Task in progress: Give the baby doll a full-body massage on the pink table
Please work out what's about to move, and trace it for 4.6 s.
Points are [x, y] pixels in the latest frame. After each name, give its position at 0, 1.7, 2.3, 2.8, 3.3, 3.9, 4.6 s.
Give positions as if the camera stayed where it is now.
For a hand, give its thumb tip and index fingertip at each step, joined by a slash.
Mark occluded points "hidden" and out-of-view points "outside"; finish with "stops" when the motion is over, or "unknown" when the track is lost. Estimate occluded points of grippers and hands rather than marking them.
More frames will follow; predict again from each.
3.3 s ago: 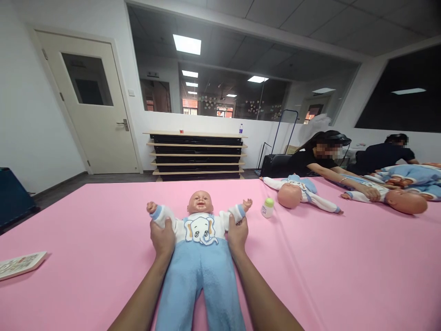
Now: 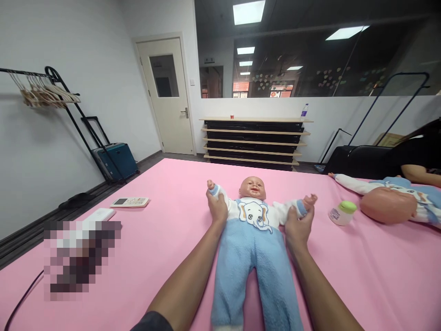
left hand: [221, 194]/[214, 186] [239, 196]/[235, 179] [248, 208]/[254, 193] [216, 197]/[211, 193] [239, 199]/[239, 184] [242, 204]/[247, 189] [231, 196]/[224, 183]

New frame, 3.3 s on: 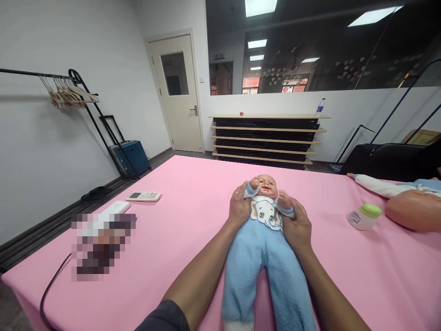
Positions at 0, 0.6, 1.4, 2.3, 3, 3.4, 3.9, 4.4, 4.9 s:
left hand: [249, 197]/[249, 182] [252, 202]/[257, 187] [241, 194]/[234, 180] [232, 194]/[223, 183] [249, 198]/[249, 182] [256, 205]/[263, 191] [225, 194]/[219, 188] [226, 193]/[219, 187] [253, 203]/[261, 188]
right hand: [284, 211]/[287, 198] [280, 214]/[278, 201] unknown

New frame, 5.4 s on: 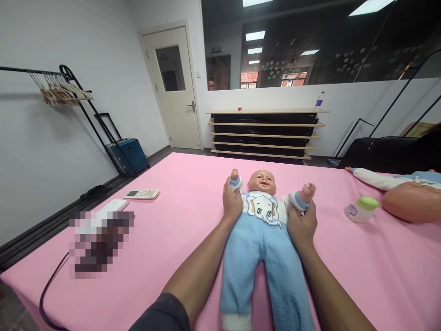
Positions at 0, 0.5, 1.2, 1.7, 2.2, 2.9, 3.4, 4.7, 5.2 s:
right hand: [292, 205]/[301, 198] [303, 206]/[314, 206] [276, 210]/[269, 197] [306, 210]/[314, 213] [279, 207]/[279, 193] [303, 206]/[316, 202] unknown

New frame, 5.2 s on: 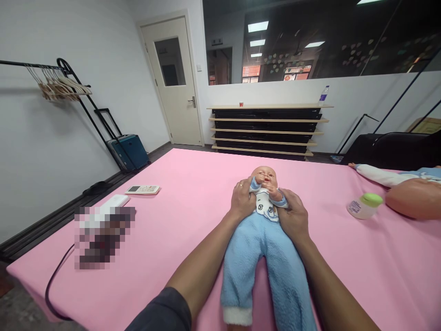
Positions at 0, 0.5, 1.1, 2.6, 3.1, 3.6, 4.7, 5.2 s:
left hand: [252, 193]/[253, 176] [225, 187]/[220, 182] [255, 192]/[259, 181] [252, 194]/[253, 180] [227, 187]/[221, 182] [217, 188]/[203, 180] outside/[228, 325] [210, 320]/[213, 313]
right hand: [280, 203]/[281, 190] [305, 204]/[313, 203] [275, 208]/[277, 192] [278, 205]/[281, 191] unknown

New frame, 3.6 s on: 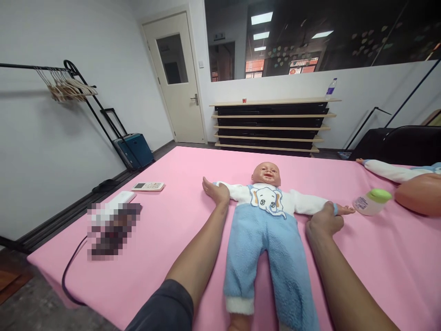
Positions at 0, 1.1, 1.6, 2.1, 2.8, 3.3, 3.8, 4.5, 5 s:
left hand: [220, 185]/[206, 176] outside/[231, 314] [213, 309]/[216, 303] [206, 297]/[213, 283] [272, 278]/[281, 275] [202, 301]/[211, 285] [198, 293]/[204, 283] [273, 279]/[284, 275] [197, 297]/[204, 291]
right hand: [330, 205]/[336, 205] [322, 201]/[333, 198] [321, 200]/[334, 195] [315, 188]/[322, 181] [257, 204]/[266, 210] unknown

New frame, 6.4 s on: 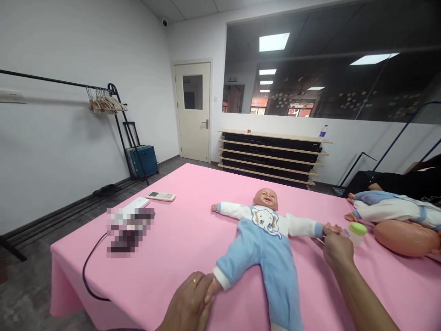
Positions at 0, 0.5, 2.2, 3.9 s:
left hand: [206, 296]/[217, 285] [206, 286]/[218, 272] [219, 276]/[232, 263] [212, 273]/[224, 260]

